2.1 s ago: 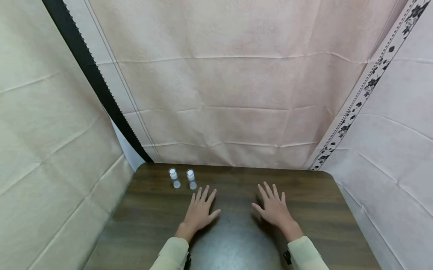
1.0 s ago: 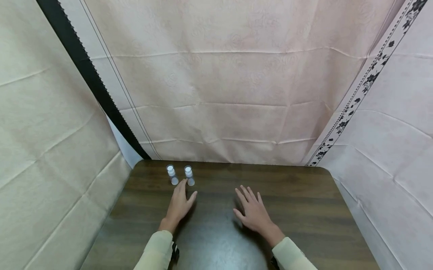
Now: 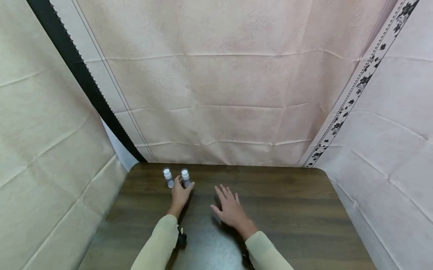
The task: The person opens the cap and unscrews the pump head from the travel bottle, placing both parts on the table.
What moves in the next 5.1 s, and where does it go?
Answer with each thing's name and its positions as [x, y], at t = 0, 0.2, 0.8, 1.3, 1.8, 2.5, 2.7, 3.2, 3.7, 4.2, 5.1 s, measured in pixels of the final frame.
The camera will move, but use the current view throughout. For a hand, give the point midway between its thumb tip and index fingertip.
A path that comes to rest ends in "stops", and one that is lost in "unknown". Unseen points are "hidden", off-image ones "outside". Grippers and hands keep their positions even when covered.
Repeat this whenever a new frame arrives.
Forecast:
clear travel bottle: [186, 181] [186, 181] [186, 180] [187, 181] [193, 180] [204, 180] [208, 182] [217, 184] [225, 189] [230, 192] [232, 193]
white pump head: [185, 175] [185, 175] [185, 174] [186, 174] [195, 174] [208, 176] [212, 178] [224, 182] [232, 188] [238, 191] [240, 192]
clear plastic cap: [184, 172] [185, 172] [184, 171] [186, 171] [196, 172] [209, 174] [215, 176] [227, 182] [236, 188] [242, 190] [244, 191]
left hand: [185, 178] [186, 178] [186, 178] [189, 179] [196, 179] [206, 180] [210, 181] [217, 182] [224, 185] [228, 190] [231, 193]

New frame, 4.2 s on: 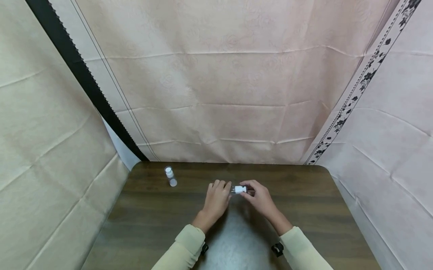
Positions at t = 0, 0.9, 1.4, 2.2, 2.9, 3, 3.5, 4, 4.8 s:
clear travel bottle: [232, 191] [234, 191] [235, 193] [227, 193] [224, 192] [225, 192] [223, 192] [224, 192] [227, 191]
white pump head: [240, 190] [242, 190] [243, 192] [236, 190] [232, 186] [233, 187] [232, 187] [232, 186] [237, 187]
clear plastic cap: [244, 189] [246, 190] [248, 192] [250, 184] [255, 181] [254, 180] [249, 183] stops
right hand: [239, 189] [241, 189] [243, 191] [248, 185] [250, 180] [249, 180] [246, 182] [242, 185] [250, 181]

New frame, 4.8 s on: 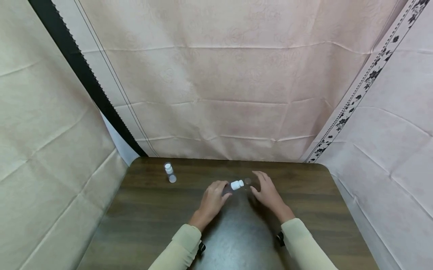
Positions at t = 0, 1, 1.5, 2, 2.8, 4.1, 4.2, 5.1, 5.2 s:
clear travel bottle: [227, 188] [236, 191] [237, 192] stops
white pump head: [237, 184] [245, 191] [246, 191] stops
left hand: [229, 189] [234, 191] [236, 191] stops
right hand: [250, 179] [242, 186] [242, 190] [243, 190] [242, 191] [244, 189] [244, 188] [246, 191] [246, 191]

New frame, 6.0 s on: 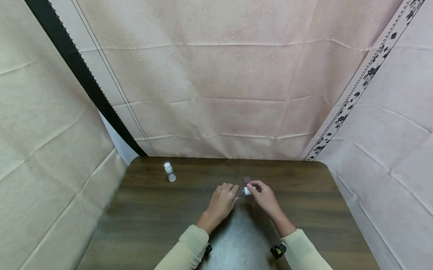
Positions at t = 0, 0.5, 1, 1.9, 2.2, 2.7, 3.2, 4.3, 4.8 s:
clear travel bottle: [240, 193] [239, 193] [240, 194] [238, 194] [238, 193] [234, 191] [233, 190] [232, 189] [230, 185]
white pump head: [248, 191] [249, 191] [250, 189] [257, 182] [259, 181] [261, 179] [262, 181] stops
left hand: [237, 192] [237, 193] [238, 194] [240, 194] [238, 194] [235, 192] [233, 191] [232, 190] [230, 185]
right hand: [246, 185] [244, 190] [244, 189] [255, 182] [257, 180] [260, 179] [260, 181] [263, 181] [264, 180]

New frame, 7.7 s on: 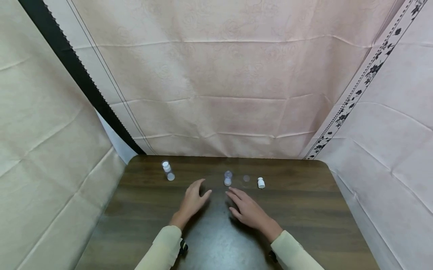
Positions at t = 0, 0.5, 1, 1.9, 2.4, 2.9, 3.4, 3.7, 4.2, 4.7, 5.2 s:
clear travel bottle with white pump: [168, 171] [168, 171] [168, 171] [168, 171] [167, 172] [168, 173] [178, 174] [188, 177] [207, 182] [226, 189] [236, 196]
clear plastic cap: [165, 164] [165, 164] [165, 164] [165, 164] [164, 165] [169, 166] [183, 167] [194, 170] [216, 176] [237, 187] [248, 195]
left hand: [206, 184] [182, 186] [166, 184] [166, 171] [168, 172] [168, 174] [178, 175] [187, 177] [205, 183] [222, 189] [230, 195]
right hand: [226, 200] [216, 197] [206, 198] [198, 202] [205, 198] [214, 190] [227, 189] [233, 188] [242, 185] [243, 186] [241, 190]

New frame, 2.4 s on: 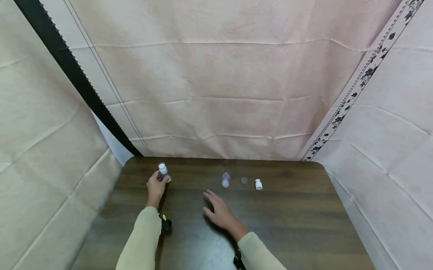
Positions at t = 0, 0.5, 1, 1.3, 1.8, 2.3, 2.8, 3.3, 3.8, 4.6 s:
clear travel bottle with white pump: [164, 173] [165, 175] [176, 176] [185, 179] [205, 183] [224, 191] [234, 197] [237, 199] [238, 200] [226, 195]
clear plastic cap: [162, 167] [166, 167] [180, 168] [191, 172] [214, 178] [235, 188] [246, 196] [249, 199] [250, 199] [251, 194]
left hand: [165, 174] [165, 176] [175, 176] [185, 179] [203, 184] [220, 191] [228, 196] [230, 199] [232, 200] [221, 195]
right hand: [202, 200] [212, 192] [224, 191] [231, 189] [239, 187] [240, 187] [239, 192] [240, 197] [241, 199] [248, 194]

